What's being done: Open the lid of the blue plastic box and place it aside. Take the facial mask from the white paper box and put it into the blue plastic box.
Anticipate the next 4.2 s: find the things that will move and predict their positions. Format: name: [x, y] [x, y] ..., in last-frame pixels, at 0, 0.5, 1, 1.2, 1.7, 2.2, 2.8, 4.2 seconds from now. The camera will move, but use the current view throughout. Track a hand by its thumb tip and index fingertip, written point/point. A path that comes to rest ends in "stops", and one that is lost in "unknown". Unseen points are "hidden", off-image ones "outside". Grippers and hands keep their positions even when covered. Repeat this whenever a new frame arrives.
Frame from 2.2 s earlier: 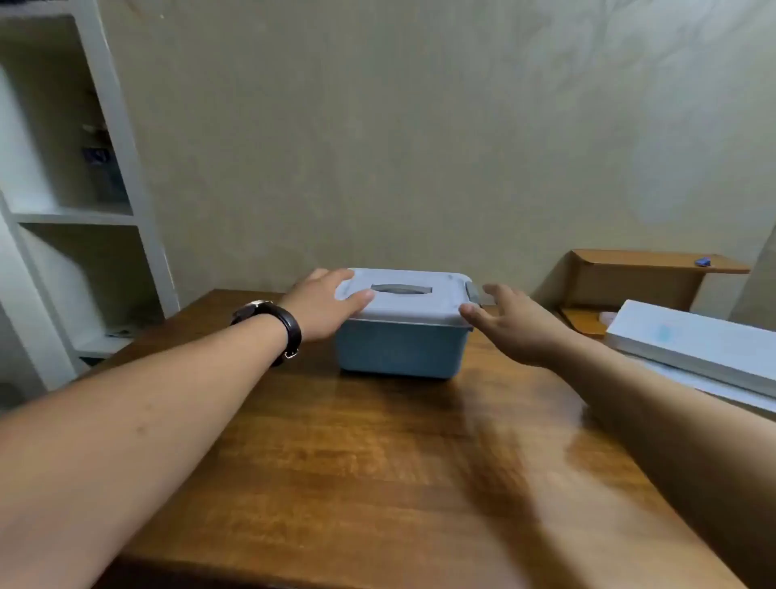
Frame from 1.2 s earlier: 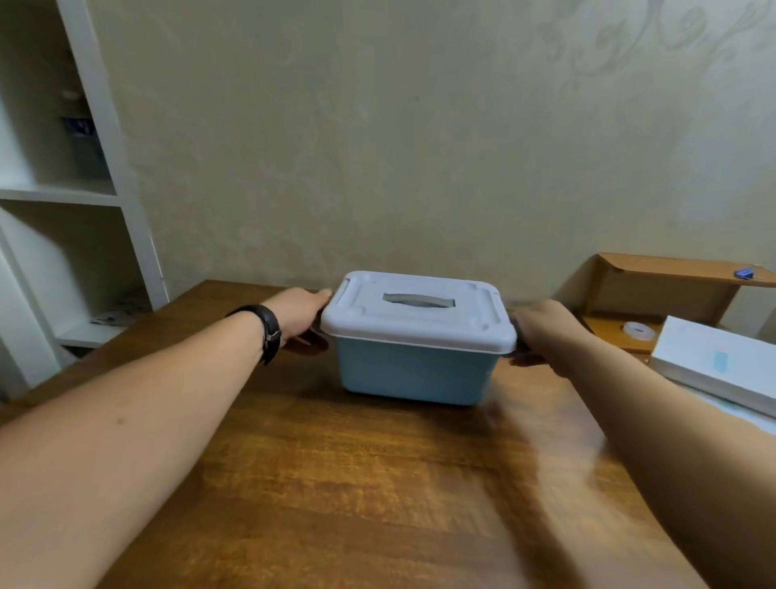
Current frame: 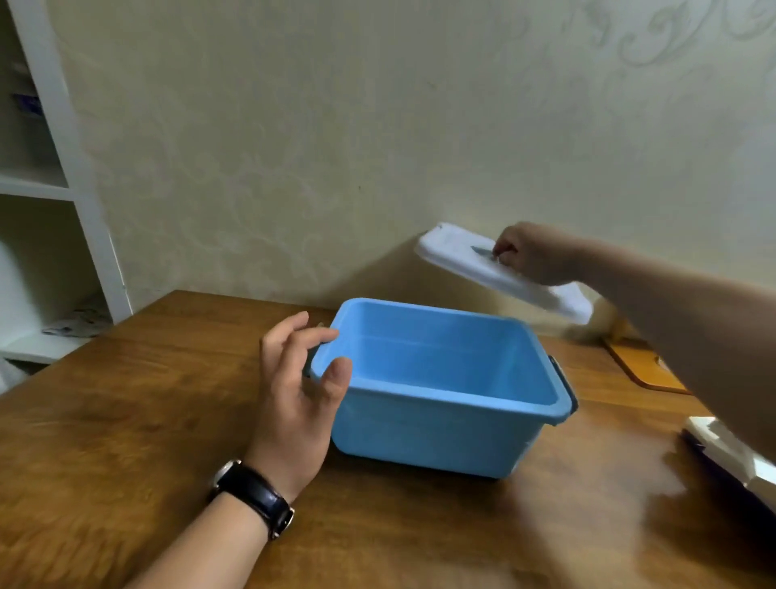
blue plastic box: [436, 389] [424, 384] [418, 375] [377, 376] [388, 365] stops
white plastic lid with grey handle: [503, 271] [558, 392] [566, 393] stops
white paper mask box: outside outside outside outside outside outside outside [413, 455]
left hand: [336, 362]/[338, 337] [316, 345]/[318, 337] [322, 344]/[317, 338] [281, 332]/[280, 327] [300, 330]/[275, 295] [485, 404]/[481, 388] outside/[760, 444] [359, 479]/[369, 479]
right hand: [508, 257]/[506, 266] [519, 368]/[506, 361] [547, 349]/[527, 356] [483, 336]/[460, 350] [502, 323]/[489, 339] [692, 416]/[662, 401] outside [549, 576]/[536, 482]

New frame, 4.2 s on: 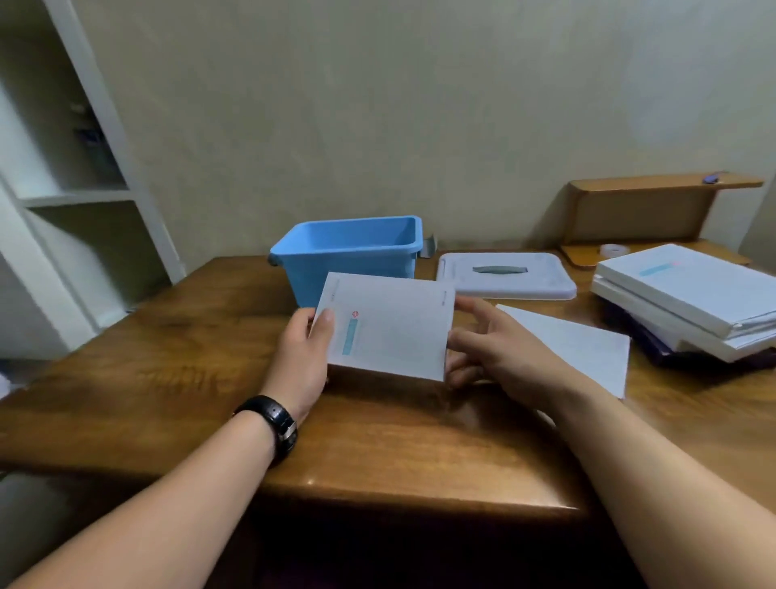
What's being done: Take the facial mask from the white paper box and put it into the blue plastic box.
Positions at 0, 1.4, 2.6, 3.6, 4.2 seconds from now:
white paper mask box: [384, 325] [359, 331] [340, 313] [344, 321] [324, 311]
left hand: [326, 306]/[337, 314] [413, 376]/[403, 274] [402, 354]/[390, 264] [404, 355]/[398, 277] [385, 351]/[370, 266]
right hand: [435, 339]/[438, 302] [418, 324]/[415, 322] [406, 311]/[391, 304] [406, 311]/[391, 319] [424, 288]/[431, 309]

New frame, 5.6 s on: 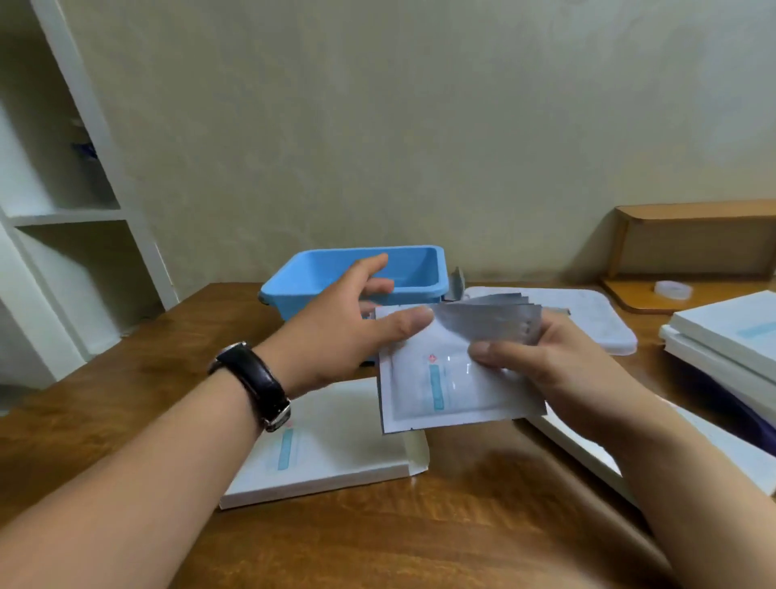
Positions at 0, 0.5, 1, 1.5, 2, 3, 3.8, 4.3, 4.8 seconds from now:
blue plastic box: [358, 282] [358, 282] [358, 282] [358, 282] [350, 301] [360, 300] stops
white paper mask box: [325, 442] [325, 442] [325, 442] [325, 442] [325, 442] [325, 411] [231, 425] [192, 395] [192, 395]
white paper mask box: [661, 455] [661, 455] [661, 455] [661, 455] [661, 455] [661, 455] [578, 456] [549, 442] [516, 440]
bunch of facial mask sachets: [458, 364] [409, 296] [364, 262] hidden hidden hidden hidden hidden hidden
left hand: [431, 312]/[392, 254] [366, 264]/[366, 263] [343, 260]/[326, 257] [342, 276]/[335, 286] [335, 302]/[327, 297] [331, 465]/[364, 373] [303, 423]/[315, 382] [357, 420]/[371, 365] [532, 486]/[490, 384]
right hand: [480, 349]/[467, 331] [431, 290]/[425, 282] [386, 261]/[398, 263] [385, 268]/[400, 273] [398, 304]/[400, 296] [419, 409]/[414, 396] [500, 409]/[521, 374] [559, 397]/[554, 387] [589, 411]/[580, 412]

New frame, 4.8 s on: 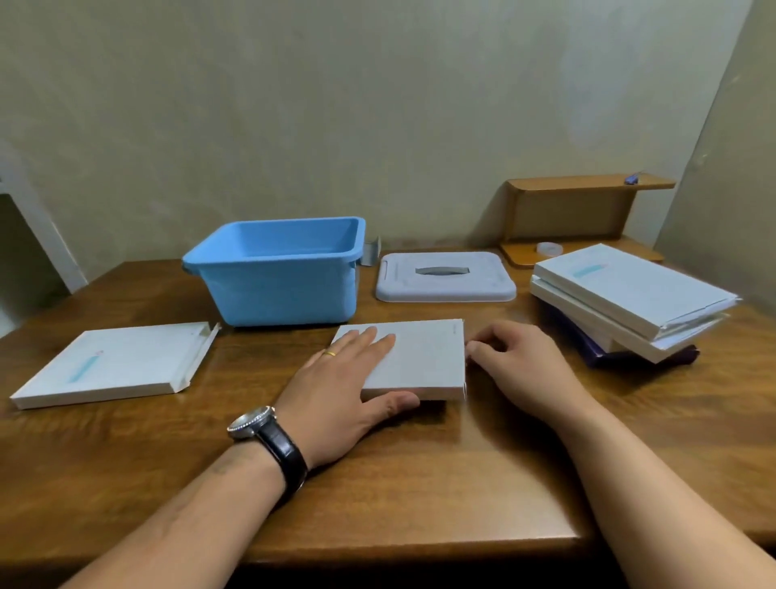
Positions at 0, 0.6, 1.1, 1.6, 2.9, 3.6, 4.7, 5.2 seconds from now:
white paper mask box: [400, 358] [397, 355] [340, 350] [325, 327] [313, 329] [324, 337] [303, 327] [299, 340]
bunch of facial mask sachets: hidden hidden hidden hidden hidden hidden [437, 266] [314, 183]
left hand: [417, 394]/[394, 328] [415, 406]/[388, 316] [289, 305]/[301, 312] [251, 282]/[269, 285] [235, 268]/[266, 271] [246, 272]/[276, 278] [217, 284]/[253, 310] [195, 292]/[245, 310]
right hand: [468, 342]/[462, 343] [454, 348]/[452, 314] [409, 337]/[397, 328] [391, 335]/[383, 318] [378, 334]/[357, 322] [366, 341]/[350, 332] [459, 247]/[461, 240] [341, 177]/[341, 171]

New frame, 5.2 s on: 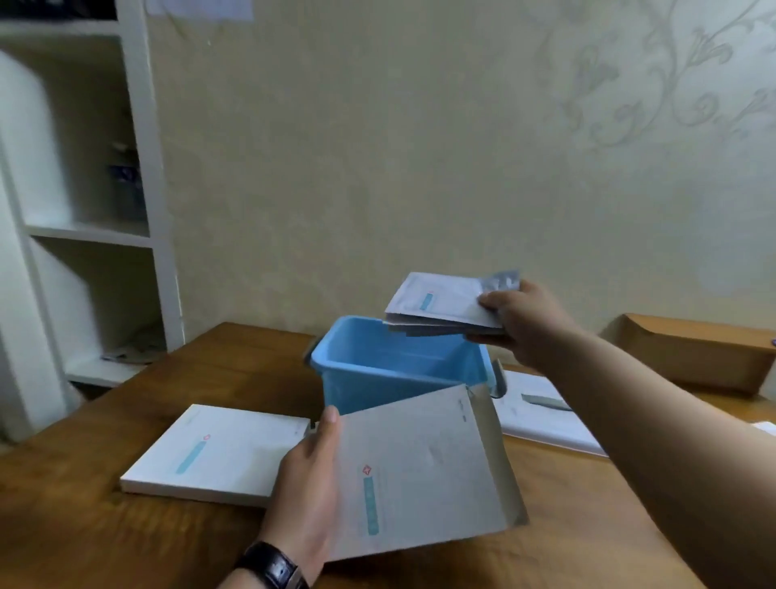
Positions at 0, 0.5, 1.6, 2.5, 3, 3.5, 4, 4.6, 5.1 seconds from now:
white paper mask box: [415, 474] [421, 479] [373, 430] [404, 440] [430, 450] [388, 440] [360, 428] [345, 416] [386, 431]
bunch of facial mask sachets: [451, 302] [403, 363] hidden hidden hidden hidden hidden hidden hidden
single facial mask sachet: hidden hidden hidden hidden hidden [551, 444] [435, 327] [424, 372] hidden
left hand: [327, 403]/[366, 429] [318, 402]/[359, 427] [333, 397]/[370, 406] [362, 397]/[385, 384] [385, 403]/[417, 406] [340, 388]/[360, 411] [289, 386]/[332, 422] [283, 390]/[324, 420] [314, 390]/[353, 416]
right hand: [481, 303]/[481, 296] [427, 361]/[427, 364] [524, 489]/[503, 456] [506, 500]/[476, 483] [514, 498]/[480, 480] [573, 427]/[563, 437] [456, 337]/[451, 337] [467, 317]/[472, 331] [507, 441]/[466, 438]

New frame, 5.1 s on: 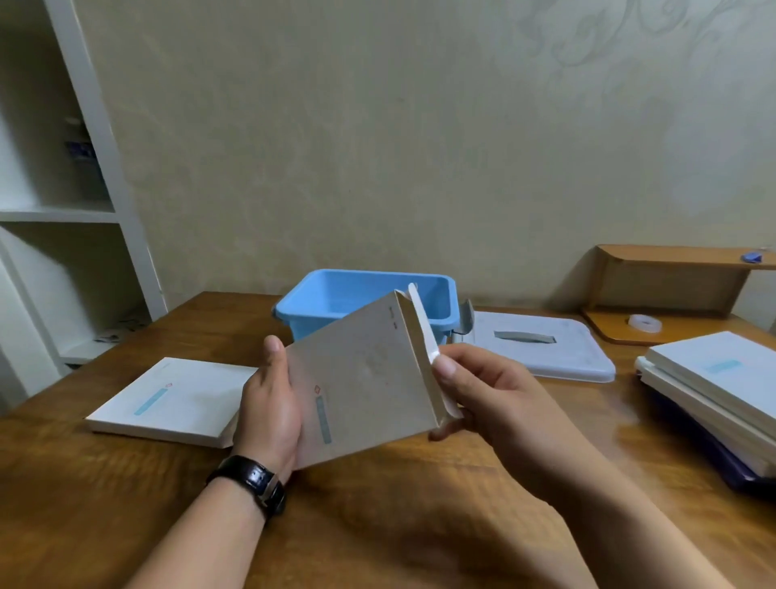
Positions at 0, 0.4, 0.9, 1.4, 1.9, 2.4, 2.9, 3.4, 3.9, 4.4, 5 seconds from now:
white paper mask box: [364, 379] [372, 385] [379, 392] [384, 397] [393, 394] [222, 385] [223, 374] stops
white paper mask box: [725, 374] [725, 374] [725, 374] [725, 374] [725, 374] [725, 374] [725, 374] [725, 374] outside [556, 449] [425, 426]
left hand: [271, 337]/[317, 360] [288, 337]/[325, 356] [297, 339]/[333, 351] [304, 343]/[337, 359] [289, 331]/[308, 355] [195, 394]/[203, 373] [354, 398]/[358, 387] [601, 403]/[597, 394] [769, 388]/[715, 384] [531, 471]/[482, 423] [476, 499]/[459, 368]
right hand: [445, 360]/[411, 363] [453, 371]/[450, 317] [466, 357]/[465, 308] [473, 364]/[465, 313] [432, 381]/[429, 349] [259, 364]/[276, 392] [453, 397]/[444, 413] [706, 370]/[695, 368] outside [626, 415]/[609, 386] [482, 400]/[471, 384]

